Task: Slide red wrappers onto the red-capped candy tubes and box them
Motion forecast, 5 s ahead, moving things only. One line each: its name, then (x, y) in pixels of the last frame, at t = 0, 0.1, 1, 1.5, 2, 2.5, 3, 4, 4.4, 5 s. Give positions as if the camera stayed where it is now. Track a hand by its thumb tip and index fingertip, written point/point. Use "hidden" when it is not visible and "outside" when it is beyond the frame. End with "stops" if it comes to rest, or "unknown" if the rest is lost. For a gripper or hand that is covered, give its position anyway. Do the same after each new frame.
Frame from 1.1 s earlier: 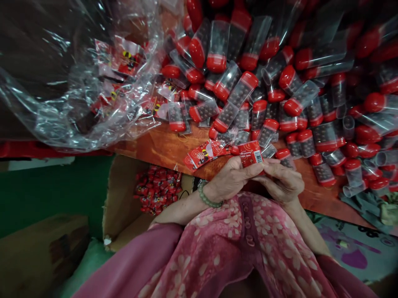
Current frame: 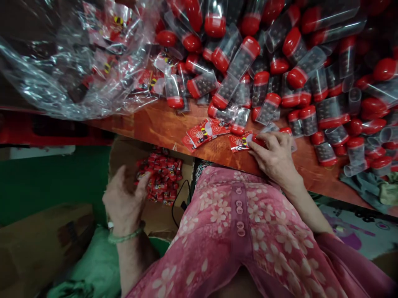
red-capped candy tube: (265, 135) (265, 135) (265, 139) (262, 139) (261, 154) (257, 160) (258, 162) (257, 158) (253, 155) (254, 150)
red printed wrapper: (240, 142) (240, 142) (239, 146) (238, 148) (243, 154) (244, 159) (241, 160) (239, 151) (234, 148) (231, 143)
left hand: (168, 173)/(169, 161) (196, 166)/(194, 150) (238, 149)/(236, 152) (237, 147)/(234, 154) (246, 157)/(239, 156) (245, 161)/(242, 160) (248, 164)/(246, 161) (238, 145)/(241, 140) (241, 147)/(239, 149) (242, 144)/(242, 148)
right hand: (253, 150)/(248, 142) (255, 147)/(247, 143) (265, 147)/(261, 132) (268, 138)/(258, 130) (264, 159)/(256, 151) (260, 159)/(256, 158) (254, 165)/(253, 166) (255, 155)/(247, 149) (251, 155)/(244, 145) (253, 153)/(249, 140)

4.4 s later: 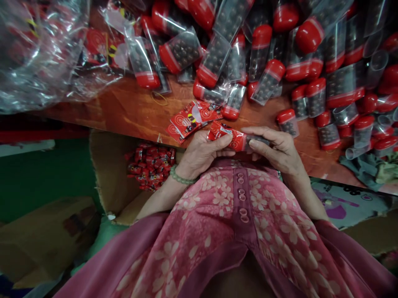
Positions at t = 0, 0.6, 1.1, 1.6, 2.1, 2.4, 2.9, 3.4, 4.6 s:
red-capped candy tube: (250, 142) (250, 136) (250, 134) (241, 123) (242, 120) (227, 112) (206, 96) (198, 103) (223, 117)
red printed wrapper: (228, 137) (224, 131) (223, 129) (210, 113) (211, 104) (198, 95) (186, 74) (174, 81) (218, 108)
left hand: (236, 137)/(234, 138) (237, 133)/(236, 136) (238, 132)/(236, 131) (236, 111)/(235, 94) (240, 104)/(244, 107) (221, 92)/(242, 97) (204, 100)/(217, 93) (200, 95)/(209, 93) (229, 118)/(239, 115)
right hand: (248, 145)/(240, 133) (250, 142)/(245, 126) (246, 140)/(241, 128) (238, 130)/(237, 113) (237, 130)/(242, 113) (227, 125)/(226, 122) (204, 115)/(209, 126) (199, 117)/(201, 118) (235, 140)/(242, 123)

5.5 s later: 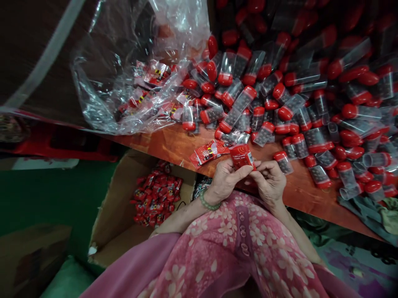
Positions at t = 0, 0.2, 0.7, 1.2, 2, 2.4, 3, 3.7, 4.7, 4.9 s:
red-capped candy tube: (242, 158) (223, 163) hidden hidden hidden hidden hidden hidden hidden hidden
red printed wrapper: (241, 157) (223, 163) hidden hidden hidden hidden hidden hidden hidden hidden
red-capped candy tube: (284, 162) (284, 162) (285, 165) (282, 161) (280, 160) (276, 161) (265, 161) (279, 165) (259, 174) (272, 172)
red printed wrapper: hidden hidden hidden (219, 149) (226, 146) (243, 161) (231, 159) (242, 185) (243, 176) (243, 175)
left hand: (254, 167)/(257, 165) (235, 173)/(236, 168) (177, 176)/(166, 162) (217, 160)/(216, 150) (230, 150)/(231, 150) (246, 159)/(240, 163) (236, 148)/(229, 158) (250, 177)/(241, 182) (247, 174)/(240, 174) (248, 171)/(239, 174)
right hand: (249, 172)/(258, 174) (241, 178)/(246, 180) (275, 169)/(287, 156) (276, 167)/(283, 153) (279, 165)/(278, 154) (258, 168)/(259, 161) (252, 163)/(256, 163) (265, 165)/(270, 167) (253, 175)/(254, 177) (252, 175)/(253, 173)

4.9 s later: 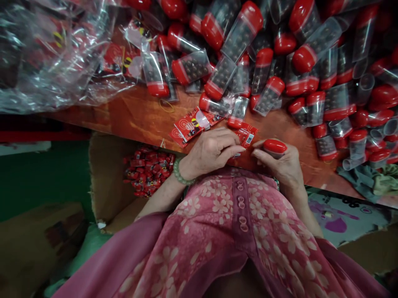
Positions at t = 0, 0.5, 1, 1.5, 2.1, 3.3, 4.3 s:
red-capped candy tube: (274, 149) (278, 143) (288, 140) (278, 144) (272, 154) (252, 159) (256, 163)
red printed wrapper: (239, 155) (241, 146) (246, 143) (244, 147) (244, 153) (238, 159) (240, 162)
left hand: (244, 151)/(234, 153) (232, 153)/(238, 133) (260, 175)/(240, 170) (249, 149)/(246, 154) (247, 158)/(237, 155) (247, 162)/(242, 161) (259, 167)/(250, 169)
right hand: (249, 153)/(250, 150) (250, 147)/(254, 144) (259, 142)/(263, 142) (251, 146)/(255, 144) (265, 161)/(262, 149) (249, 167)/(239, 162) (249, 154)/(254, 160)

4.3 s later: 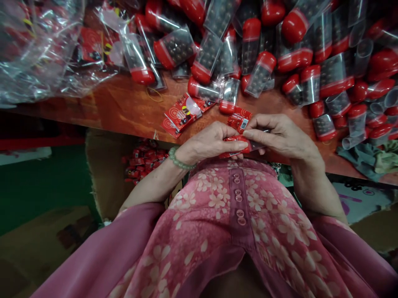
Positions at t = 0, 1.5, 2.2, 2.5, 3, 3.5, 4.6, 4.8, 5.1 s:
red-capped candy tube: (250, 145) (248, 145) (247, 131) (238, 125) (238, 119) (220, 136) hidden hidden hidden
red printed wrapper: (234, 147) (235, 146) (230, 121) (219, 112) (230, 112) (217, 134) hidden hidden hidden
red printed wrapper: (240, 120) (240, 120) (240, 120) (240, 120) (240, 120) (240, 120) (234, 131) (229, 130) (227, 133)
left hand: (253, 149)/(245, 153) (247, 155)/(241, 156) (240, 143)/(238, 122) (232, 120)/(238, 119) (242, 121)/(248, 129) (219, 146)/(226, 142) (229, 128)/(227, 143) (232, 129)/(228, 144) (227, 129)/(225, 139)
right hand: (241, 134)/(249, 143) (246, 143)/(244, 141) (255, 138)/(253, 130) (239, 134)/(241, 127) (243, 128)/(246, 123) (232, 152)/(239, 140) (246, 139)/(237, 141) (239, 144)/(232, 146) (254, 113)/(252, 108)

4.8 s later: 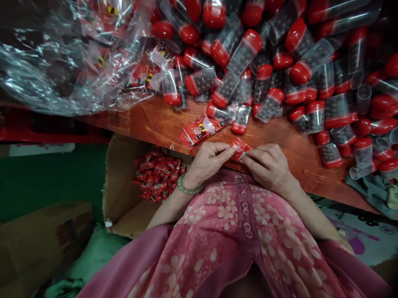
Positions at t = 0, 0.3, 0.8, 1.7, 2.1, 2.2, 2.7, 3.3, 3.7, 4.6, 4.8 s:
red printed wrapper: (239, 149) (237, 151) (238, 152) (233, 143) (240, 151) (242, 153) (243, 146) (240, 145) (240, 144) (239, 157) (238, 156)
red-capped candy tube: (270, 105) (270, 105) (268, 102) (279, 141) (285, 139) (273, 136) (271, 134) (267, 134) (269, 135) (262, 153) (263, 152)
left hand: (242, 149)/(236, 160) (237, 148)/(235, 156) (231, 155)/(237, 154) (228, 150)/(237, 145) (235, 155)/(242, 151) (239, 159)/(246, 155) (238, 156)/(238, 138) (243, 148)/(231, 156) (243, 150)/(234, 149) (250, 161)/(242, 162) (249, 160)/(242, 162)
right hand: (247, 162)/(240, 163) (263, 136)/(261, 131) (247, 118)/(275, 93) (283, 147)/(282, 135) (268, 147)/(277, 140) (257, 146)/(267, 139) (247, 139)/(261, 135) (253, 140)/(261, 129) (263, 149)/(258, 133) (258, 163)/(244, 160) (260, 164)/(245, 154)

